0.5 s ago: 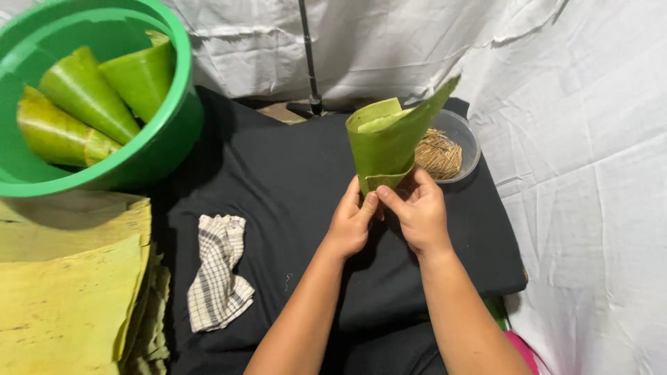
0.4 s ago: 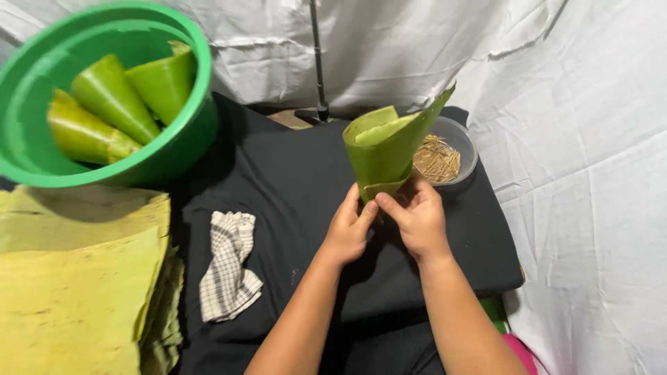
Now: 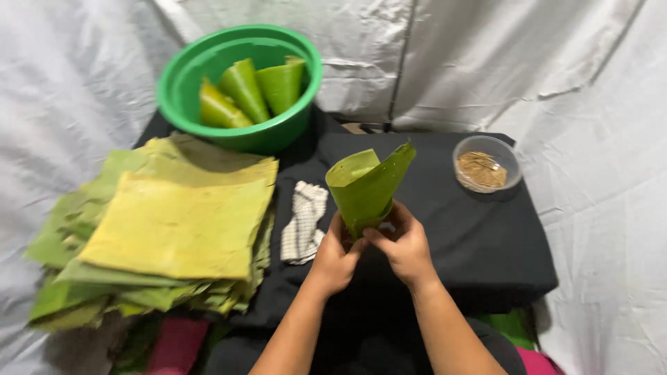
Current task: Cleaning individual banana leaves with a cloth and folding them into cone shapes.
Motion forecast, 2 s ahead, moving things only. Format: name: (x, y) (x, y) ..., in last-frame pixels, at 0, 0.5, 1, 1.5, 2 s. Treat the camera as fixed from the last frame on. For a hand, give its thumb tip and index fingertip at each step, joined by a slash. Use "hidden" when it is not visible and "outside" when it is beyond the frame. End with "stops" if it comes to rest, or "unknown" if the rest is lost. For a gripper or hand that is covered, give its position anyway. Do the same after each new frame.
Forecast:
folded green banana leaf cone: (365, 194) (293, 132) (262, 50) (263, 63) (263, 79)
left hand: (369, 242)/(357, 206) (292, 185)/(283, 162) (256, 107)/(251, 70) (263, 90)/(239, 79) (269, 105)/(243, 92)
right hand: (360, 235)/(373, 205) (283, 182)/(303, 149) (248, 70)/(267, 62) (269, 97)/(281, 80) (281, 110)/(293, 102)

